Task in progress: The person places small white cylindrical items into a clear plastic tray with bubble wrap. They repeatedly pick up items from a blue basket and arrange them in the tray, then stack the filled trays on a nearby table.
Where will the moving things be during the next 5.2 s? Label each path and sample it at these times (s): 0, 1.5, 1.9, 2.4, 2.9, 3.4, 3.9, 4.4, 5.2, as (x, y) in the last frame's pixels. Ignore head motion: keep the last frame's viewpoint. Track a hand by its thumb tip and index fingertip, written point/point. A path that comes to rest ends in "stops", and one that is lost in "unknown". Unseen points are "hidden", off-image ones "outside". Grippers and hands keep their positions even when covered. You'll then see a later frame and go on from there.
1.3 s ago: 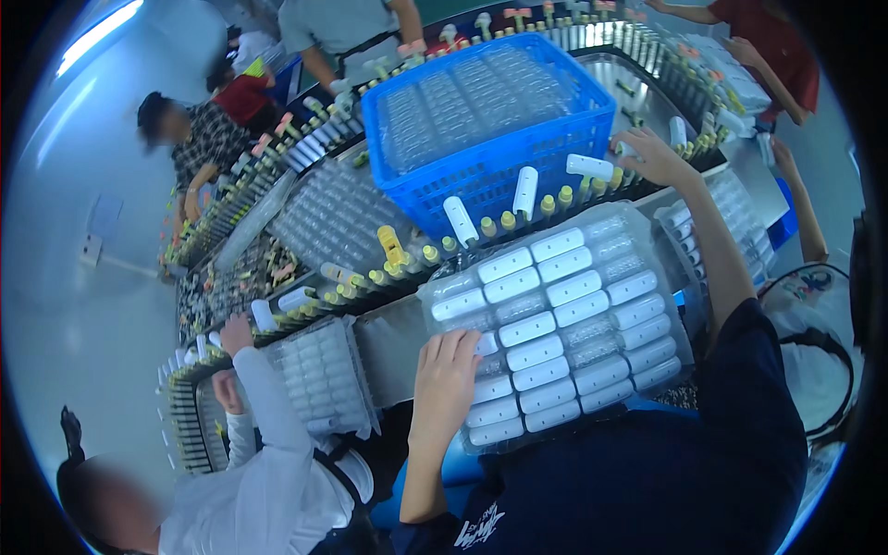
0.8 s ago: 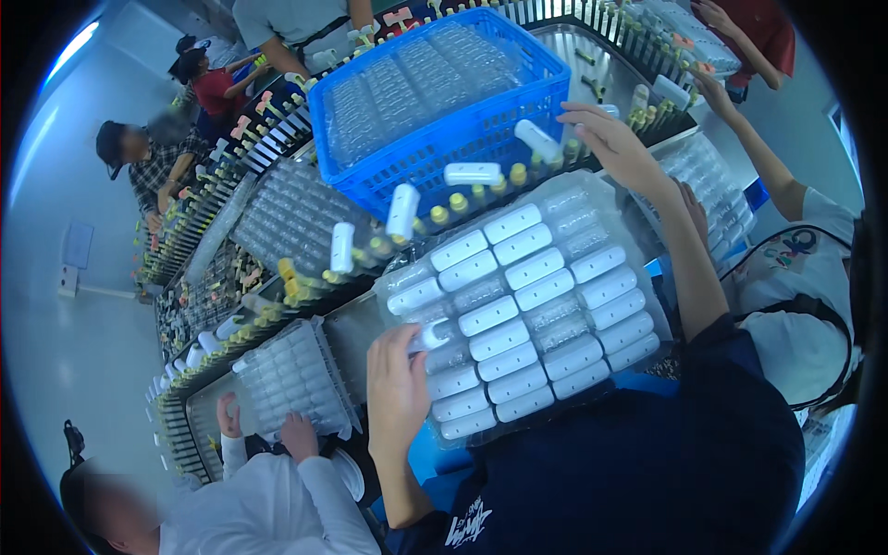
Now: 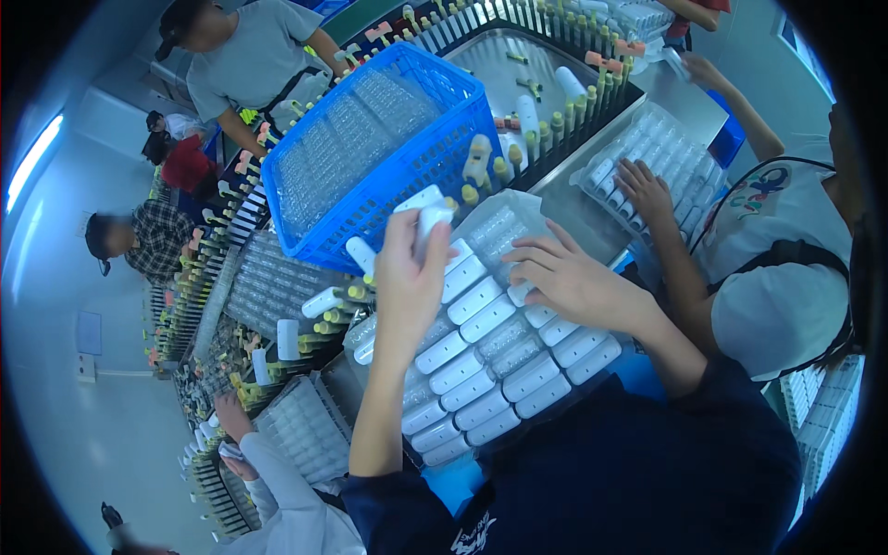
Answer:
white plastic shell: (431, 230) (312, 306) (249, 377) (249, 377) hidden hidden hidden hidden hidden
white plastic shell: (527, 289) (561, 120) (462, 148) (460, 173) (460, 173) (460, 173) (460, 173) (460, 173) hidden
white plastic shell: (422, 415) (422, 415) (422, 415) (429, 414) (386, 369) (443, 161) (396, 222) (267, 354) (267, 354)
white plastic shell: (544, 311) (544, 311) (544, 311) (544, 311) (549, 301) (539, 304) (550, 312) (565, 300) (460, 159)
left hand: (444, 227)/(432, 218) (329, 314)/(309, 301) (436, 401)/(422, 384) (442, 424)/(432, 400) (380, 361)/(368, 330) (450, 159)/(433, 151) (404, 219)/(384, 198) (382, 386)/(371, 370) (474, 431)/(465, 409)
right hand: (528, 301)/(523, 282) (545, 122)/(554, 113) (456, 164)/(468, 148) (447, 255)/(428, 214) (557, 355)/(543, 336) (553, 340)/(542, 330) (570, 335)/(552, 319) (574, 299)/(552, 269) (438, 169)/(453, 153)

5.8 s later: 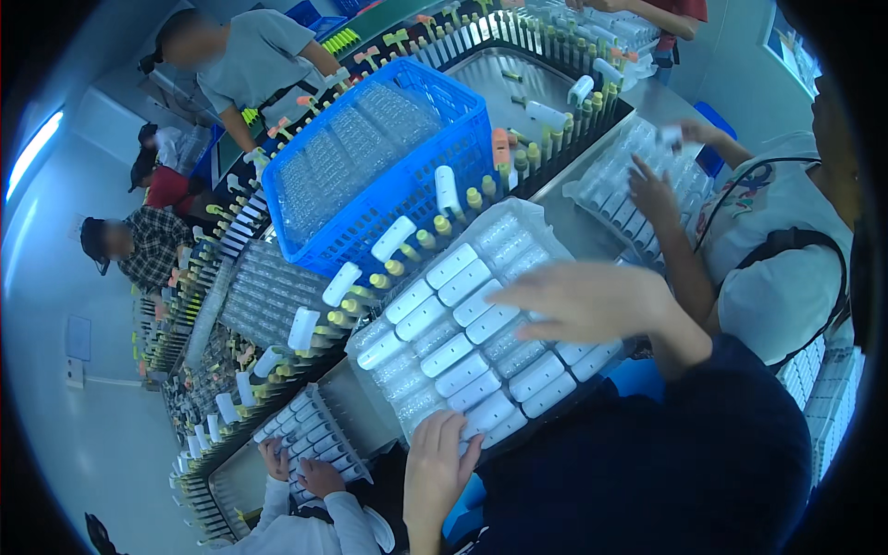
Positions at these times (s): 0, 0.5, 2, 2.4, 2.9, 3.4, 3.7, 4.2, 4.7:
white plastic shell: (483, 415) (438, 352) (271, 331) (254, 358) (239, 395) (231, 393) hidden hidden hidden
white plastic shell: (555, 315) (555, 315) (555, 315) (555, 315) (555, 315) (547, 309) (542, 310) (524, 312) (526, 311)
white plastic shell: (459, 375) (459, 375) (459, 375) (459, 375) (459, 375) (459, 375) (459, 375) (467, 370) (320, 297)
left hand: (478, 438)/(463, 421) (412, 368)/(425, 345) (279, 333)/(271, 336) (261, 362)/(254, 361) (257, 396)/(235, 402) (448, 414)/(434, 393) (432, 415)/(424, 398) (478, 382)/(467, 365) (317, 297)/(311, 296)
right hand: (521, 337)/(505, 302) (546, 365)/(532, 344) (550, 313)/(540, 299) (534, 313)/(524, 302) (526, 313)/(519, 299) (554, 326)/(540, 310) (560, 321)/(543, 300) (532, 308)/(515, 287) (533, 307)/(515, 287)

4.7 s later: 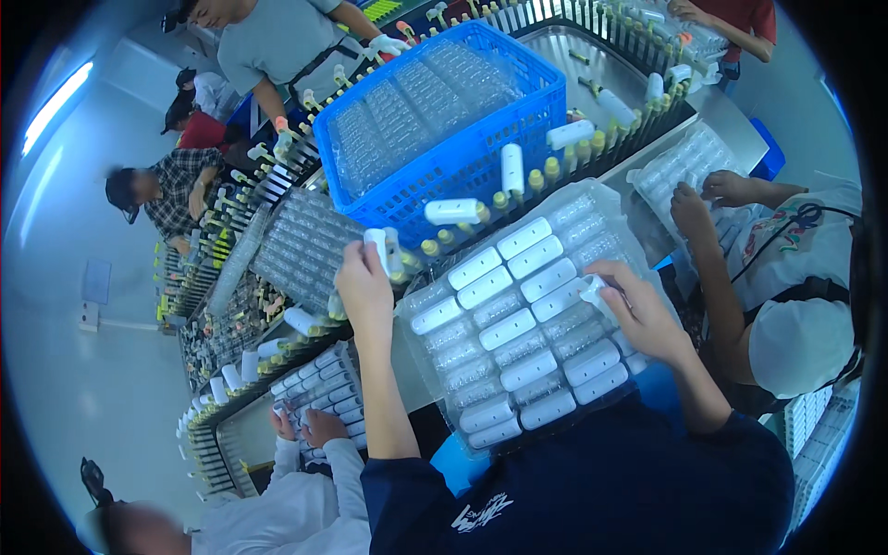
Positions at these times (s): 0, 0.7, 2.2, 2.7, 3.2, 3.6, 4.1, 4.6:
white plastic shell: (598, 294) (627, 246) (583, 127) (583, 127) (583, 127) (583, 127) hidden hidden
white plastic shell: (376, 250) (320, 295) hidden hidden hidden hidden hidden hidden
white plastic shell: (527, 369) (527, 369) (531, 369) (530, 370) (530, 370) (469, 257) (512, 149) (453, 198)
white plastic shell: (548, 280) (548, 280) (548, 280) (540, 283) (537, 283) (570, 227) (675, 219) (670, 190)
left hand: (374, 249)/(365, 248) (362, 310)/(333, 297) (530, 386)/(528, 359) (528, 385)/(527, 357) (527, 384)/(522, 356) (469, 260)/(444, 226) (517, 150)/(500, 151) (472, 208)/(449, 175)
right hand: (603, 291)/(588, 268) (617, 247)/(607, 232) (604, 153)/(595, 140) (549, 296)/(541, 280) (544, 294)/(543, 274) (583, 231)/(570, 211) (698, 213)/(671, 198) (682, 179)/(663, 172)

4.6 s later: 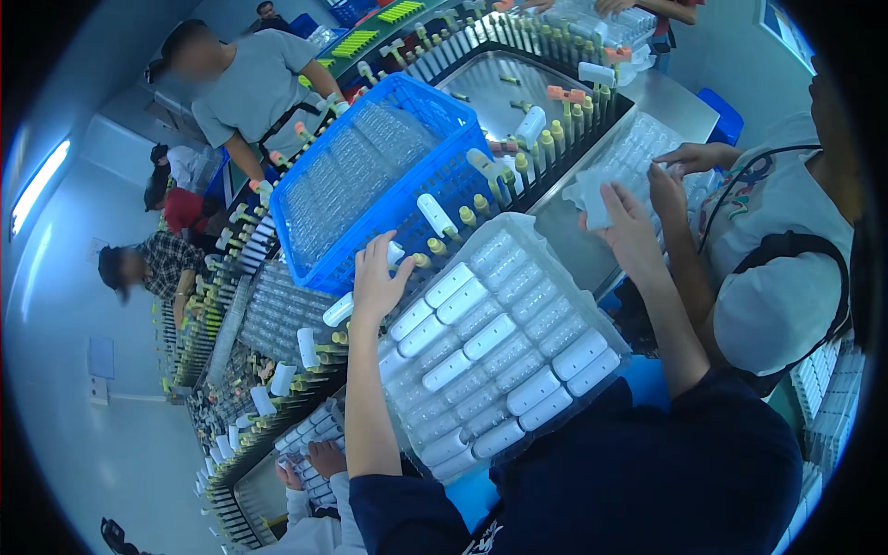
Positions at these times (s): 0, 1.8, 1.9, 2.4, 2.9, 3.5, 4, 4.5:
white plastic shell: (498, 438) (504, 441) (486, 438) (395, 257) (366, 268) (323, 327) (281, 374) (281, 374)
white plastic shell: (448, 284) (448, 290) (446, 289) (446, 276) (566, 221) (587, 205) (466, 198) (411, 242)
left hand: (411, 260)/(386, 233) (502, 457)/(503, 432) (484, 450)/(480, 420) (396, 247)/(401, 244) (373, 265)/(361, 268) (337, 329)/(315, 320) (331, 376)/(309, 367) (398, 370)/(388, 353)
right hand: (606, 184)/(588, 181) (455, 304)/(444, 293) (453, 298)/(442, 287) (463, 280)/(444, 264) (570, 222)/(559, 203) (587, 181)/(567, 184) (468, 197)/(439, 194) (437, 262)/(401, 266)

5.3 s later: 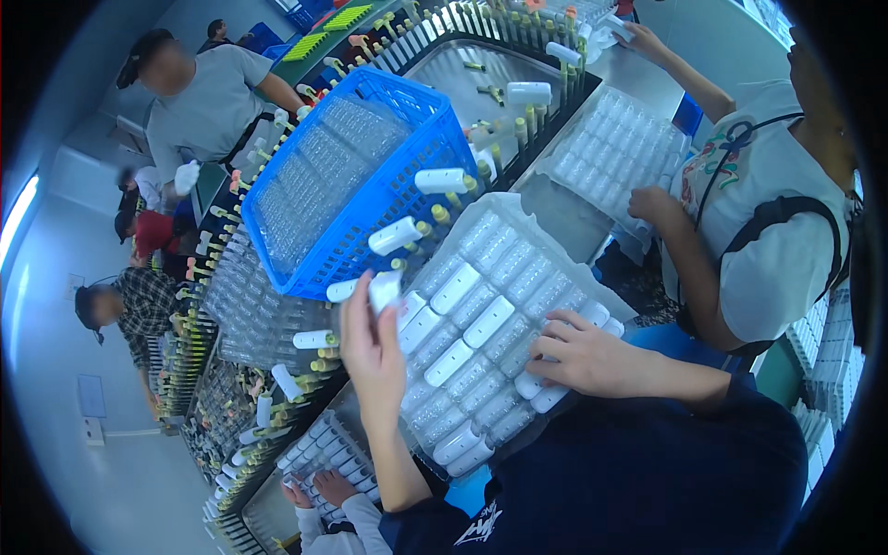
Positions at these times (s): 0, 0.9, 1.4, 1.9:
white plastic shell: (384, 291) (404, 214) (350, 293) (311, 349)
white plastic shell: (536, 379) (540, 322) (545, 270) (554, 250)
left hand: (381, 306)/(373, 277) (413, 218)/(394, 207) (378, 304)/(341, 284) (505, 451)/(496, 438)
right hand: (547, 382)/(539, 369) (560, 332)/(545, 304) (548, 285)/(536, 259) (554, 261)/(541, 237)

